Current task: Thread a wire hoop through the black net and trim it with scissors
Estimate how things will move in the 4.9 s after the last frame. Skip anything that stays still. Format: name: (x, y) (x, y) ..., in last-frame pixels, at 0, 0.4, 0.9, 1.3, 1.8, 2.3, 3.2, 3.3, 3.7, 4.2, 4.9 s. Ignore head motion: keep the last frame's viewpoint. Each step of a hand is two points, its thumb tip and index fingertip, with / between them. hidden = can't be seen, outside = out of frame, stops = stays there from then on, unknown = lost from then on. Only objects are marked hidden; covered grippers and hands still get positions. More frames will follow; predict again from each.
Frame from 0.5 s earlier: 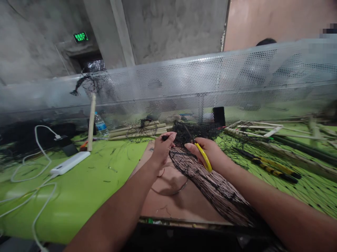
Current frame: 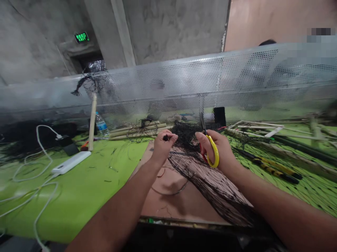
yellow-handled scissors: (209, 142) (209, 141) (207, 141) (194, 152) (194, 156) (194, 156) (194, 158) (194, 158) (202, 146) (208, 141) (195, 155)
left hand: (177, 136)/(175, 138) (174, 134)/(176, 136) (181, 139)/(180, 138) (181, 138)/(181, 138) (183, 142)/(183, 142) (182, 141)/(182, 142) (182, 148)/(183, 150) (182, 147)/(183, 151) (182, 141)/(181, 142) (181, 139)/(181, 136) (178, 136)/(177, 138)
right hand: (196, 135)/(206, 147) (198, 132)/(206, 145) (195, 136)/(204, 147) (185, 154)/(196, 155) (184, 157)/(195, 155) (184, 158)/(194, 157) (187, 158)/(196, 157) (188, 157)/(196, 157) (191, 144)/(201, 148) (194, 138)/(205, 144) (185, 155)/(194, 155)

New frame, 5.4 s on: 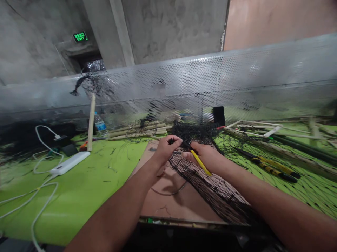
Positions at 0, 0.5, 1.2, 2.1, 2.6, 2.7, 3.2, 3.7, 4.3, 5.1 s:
yellow-handled scissors: (194, 154) (195, 153) (209, 138) (202, 144) (199, 146) (199, 146) (194, 152) stops
left hand: (182, 141)/(181, 142) (181, 141)/(181, 142) (176, 136)/(175, 136) (177, 136)/(179, 132) (179, 139)/(179, 139) (179, 139)/(179, 142) (177, 136)/(178, 139) (181, 142)/(176, 147) (182, 141)/(177, 145) (184, 144)/(179, 147)
right hand: (184, 154)/(194, 156) (185, 154)/(197, 156) (198, 132)/(207, 142) (190, 142)/(202, 148) (188, 146)/(200, 150) (188, 147)/(200, 150) (184, 154)/(194, 154) (183, 156)/(193, 156) (185, 154)/(197, 156) (183, 155)/(196, 157)

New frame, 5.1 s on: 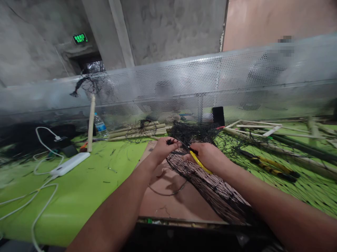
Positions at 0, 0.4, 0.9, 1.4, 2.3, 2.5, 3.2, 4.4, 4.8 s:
yellow-handled scissors: (193, 155) (194, 152) (192, 156) (194, 154) (194, 154) (194, 154) (213, 133) (204, 137) (204, 140)
left hand: (184, 144)/(179, 148) (181, 142)/(177, 145) (183, 147)/(179, 150) (183, 144)/(180, 146) (183, 143)/(181, 146) (182, 143)/(180, 146) (173, 134)/(173, 138) (184, 142)/(182, 145) (190, 149)/(189, 145)
right hand: (183, 156)/(195, 157) (184, 153)/(197, 156) (182, 157)/(193, 156) (183, 154)/(197, 157) (184, 155)/(195, 158) (184, 155)/(197, 158) (198, 132)/(203, 130) (194, 140)/(198, 134) (190, 143)/(196, 135)

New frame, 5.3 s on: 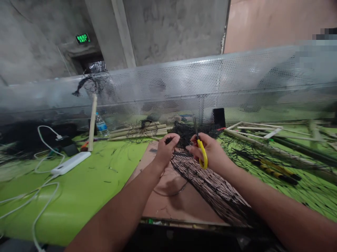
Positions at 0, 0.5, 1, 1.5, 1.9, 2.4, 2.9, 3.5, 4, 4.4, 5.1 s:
yellow-handled scissors: (201, 146) (192, 154) (193, 155) (197, 149) (198, 146) (200, 142) (200, 142) (192, 154) (192, 154) (193, 154) (222, 135)
left hand: (179, 137)/(180, 138) (179, 138)/(179, 140) (181, 141)/(181, 143) (181, 140)/(180, 144) (179, 137)/(180, 142) (185, 143)/(185, 141) (185, 143)/(185, 146) (179, 138)/(179, 140) (179, 139)/(179, 140) (179, 143)/(182, 144) (178, 138)/(177, 136)
right hand: (188, 147)/(193, 143) (182, 157)/(190, 156) (182, 158)/(192, 158) (184, 149)/(196, 155) (187, 150)/(192, 143) (191, 147)/(194, 141) (189, 147)/(193, 140) (185, 156)/(191, 154) (184, 157)/(192, 155) (185, 155)/(197, 157) (206, 131)/(209, 133)

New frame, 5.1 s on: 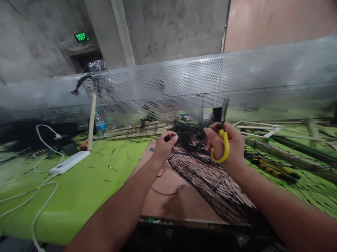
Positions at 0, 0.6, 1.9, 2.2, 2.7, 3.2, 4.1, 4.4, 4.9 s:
yellow-handled scissors: (222, 134) (206, 133) (204, 133) (208, 133) (203, 138) (204, 135) (206, 147) (194, 156) (195, 155)
left hand: (178, 137)/(177, 135) (182, 139)/(181, 138) (189, 150)/(187, 149) (186, 147)/(183, 137) (186, 143)/(190, 138) (185, 142)/(185, 146) (177, 137)/(176, 142) (175, 136)/(176, 140) (177, 139)/(177, 143)
right hand: (206, 130)/(209, 132) (196, 137)/(203, 128) (199, 137)/(202, 128) (198, 137)/(204, 129) (191, 144)/(198, 134) (192, 140)/(198, 133) (191, 144)/(189, 138) (180, 156)/(189, 158) (181, 154)/(193, 158)

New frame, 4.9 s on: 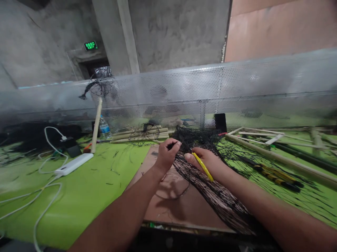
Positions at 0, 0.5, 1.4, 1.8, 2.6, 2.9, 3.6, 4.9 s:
yellow-handled scissors: (197, 159) (198, 159) (207, 150) (200, 156) (198, 159) (198, 157) (199, 156) (197, 159)
right hand: (185, 157)/(196, 162) (185, 158)/(197, 164) (194, 148)/(196, 150) (187, 157)/(192, 159) (186, 160)/(191, 162) (185, 159)/(191, 161) (187, 155)/(195, 159) (186, 160)/(199, 164)

